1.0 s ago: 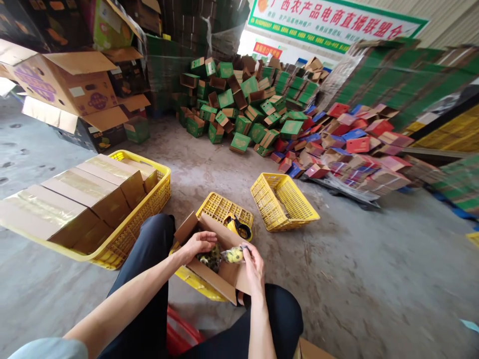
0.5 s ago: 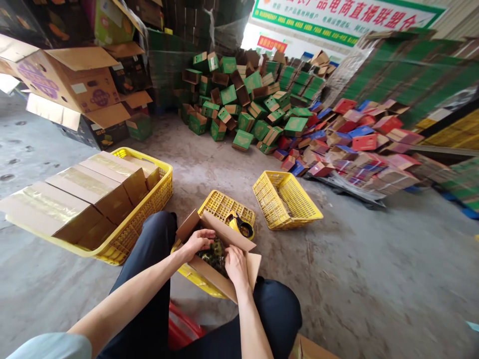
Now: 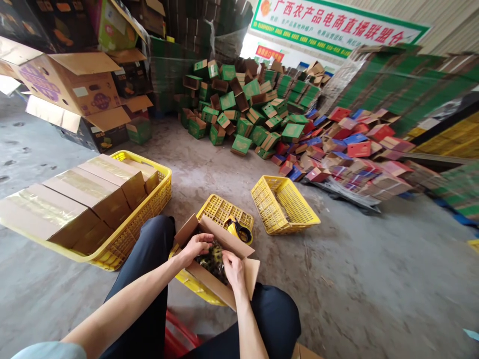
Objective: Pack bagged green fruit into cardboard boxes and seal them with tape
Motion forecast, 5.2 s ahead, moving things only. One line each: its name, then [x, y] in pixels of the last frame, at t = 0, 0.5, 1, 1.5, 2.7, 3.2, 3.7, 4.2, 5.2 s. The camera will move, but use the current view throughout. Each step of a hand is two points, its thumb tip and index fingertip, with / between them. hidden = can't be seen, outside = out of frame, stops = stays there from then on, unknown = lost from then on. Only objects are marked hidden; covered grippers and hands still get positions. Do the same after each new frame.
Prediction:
green fruit in clear patterned bag: [213, 255] [227, 243] [224, 251] [226, 248] [225, 255] [222, 258] [217, 259] [293, 207] [287, 215]
left hand: [212, 247]/[213, 238] [218, 248]/[222, 238] [220, 257]/[222, 236] [220, 252]/[222, 245] [217, 245]/[219, 237] [217, 244]/[215, 248] [215, 239]/[216, 246] [217, 243]/[216, 243] [214, 236]/[212, 236]
right hand: [224, 254]/[221, 252] [241, 255]/[239, 251] [237, 252]/[235, 249] [239, 253]/[239, 252] [237, 255]/[237, 248] [236, 255]/[235, 249] [234, 259]/[234, 261] [300, 221]/[301, 224] [212, 264]/[212, 259]

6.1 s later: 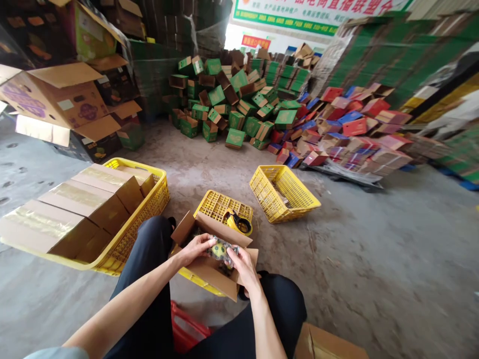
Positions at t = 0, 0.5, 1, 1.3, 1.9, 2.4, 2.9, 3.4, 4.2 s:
left hand: [215, 240]/[216, 242] [213, 235]/[213, 241] [215, 240]/[221, 234] [216, 241]/[221, 243] [214, 235]/[211, 244] [216, 242]/[220, 235] [218, 246]/[221, 238] [216, 237]/[213, 243] [212, 230]/[213, 243]
right hand: [227, 248]/[225, 249] [232, 245]/[235, 234] [234, 243]/[231, 246] [236, 243]/[231, 249] [227, 251]/[228, 235] [232, 243]/[229, 241] [235, 242]/[232, 247] [232, 244]/[229, 250] [231, 245]/[227, 244]

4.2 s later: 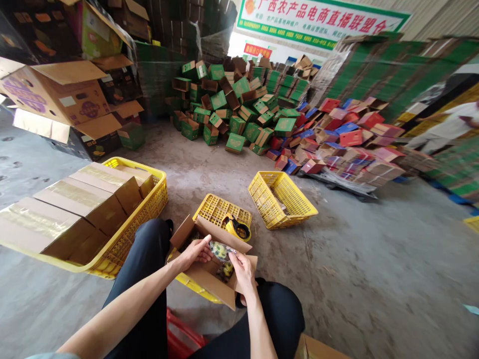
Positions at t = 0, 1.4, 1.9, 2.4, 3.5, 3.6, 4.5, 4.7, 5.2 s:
green fruit in clear patterned bag: [221, 251] [217, 253] [219, 256] [224, 264] hidden hidden hidden hidden hidden
green fruit in clear patterned bag: hidden hidden hidden [199, 247] [218, 253] [217, 251] [217, 253] [217, 257] [217, 258]
left hand: [211, 235]/[212, 247] [213, 239]/[211, 249] [216, 246]/[213, 250] [204, 236]/[205, 232] [216, 243]/[214, 239] [212, 239]/[212, 234] [212, 241]/[216, 237] [214, 243]/[217, 239] [214, 241]/[217, 246]
right hand: [230, 251]/[226, 250] [223, 254]/[222, 247] [225, 253]/[219, 252] [225, 259]/[226, 250] [220, 263]/[224, 244] [222, 261]/[224, 243] [228, 251]/[226, 250] [228, 252]/[227, 253] [229, 255]/[230, 257]

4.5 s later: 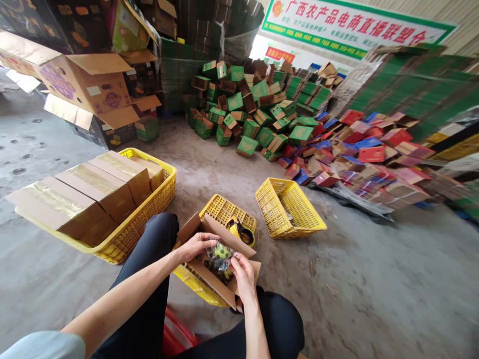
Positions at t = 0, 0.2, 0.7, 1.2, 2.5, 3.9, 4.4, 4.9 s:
left hand: [217, 243]/[220, 239] [219, 245]/[222, 241] [219, 243]/[221, 248] [219, 252]/[221, 235] [218, 247]/[218, 246] [218, 251]/[216, 250] [217, 243]/[212, 250] [216, 238]/[207, 245]
right hand: [232, 255]/[229, 254] [232, 256]/[231, 256] [233, 259]/[233, 261] [229, 257]/[227, 249] [234, 257]/[232, 254] [236, 255]/[232, 255] [237, 254]/[234, 252] [249, 254]/[236, 261]

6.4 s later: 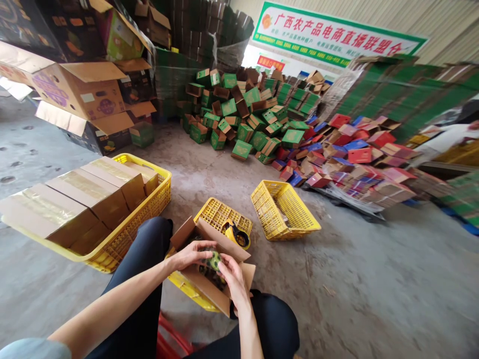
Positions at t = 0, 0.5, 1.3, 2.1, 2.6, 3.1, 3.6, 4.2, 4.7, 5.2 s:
green fruit in clear patterned bag: [213, 261] [216, 257] [216, 258] [216, 252] [219, 258] [220, 258] [213, 255] [217, 258] [223, 258] [221, 259]
left hand: [213, 254]/[217, 243] [213, 262]/[217, 251] [213, 263]/[219, 248] [212, 249]/[211, 243] [212, 260]/[215, 248] [213, 249]/[216, 247] [211, 261]/[216, 240] [213, 262]/[216, 254] [209, 242]/[211, 239] [202, 238]/[201, 236]
right hand: [221, 260]/[219, 253] [220, 265]/[224, 251] [224, 260]/[224, 258] [223, 263]/[232, 244] [222, 260]/[234, 244] [222, 262]/[233, 243] [221, 261]/[228, 246] [218, 265]/[223, 248] [232, 254]/[228, 255] unknown

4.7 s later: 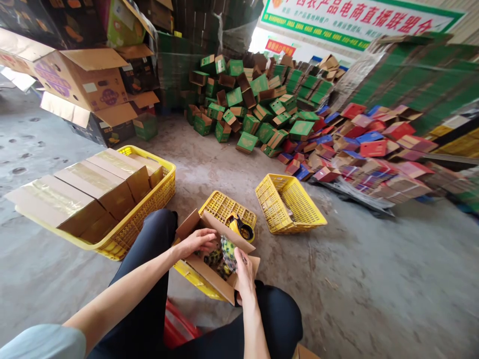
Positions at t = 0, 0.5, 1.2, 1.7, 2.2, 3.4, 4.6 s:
green fruit in clear patterned bag: [198, 251] [198, 251] [203, 235] [202, 242] [213, 242] [223, 249] [221, 253]
left hand: [215, 236]/[216, 232] [207, 231]/[207, 229] [201, 241]/[208, 239] [208, 243]/[211, 233] [206, 219]/[211, 228] [217, 245]/[219, 238] [219, 241]/[221, 245]

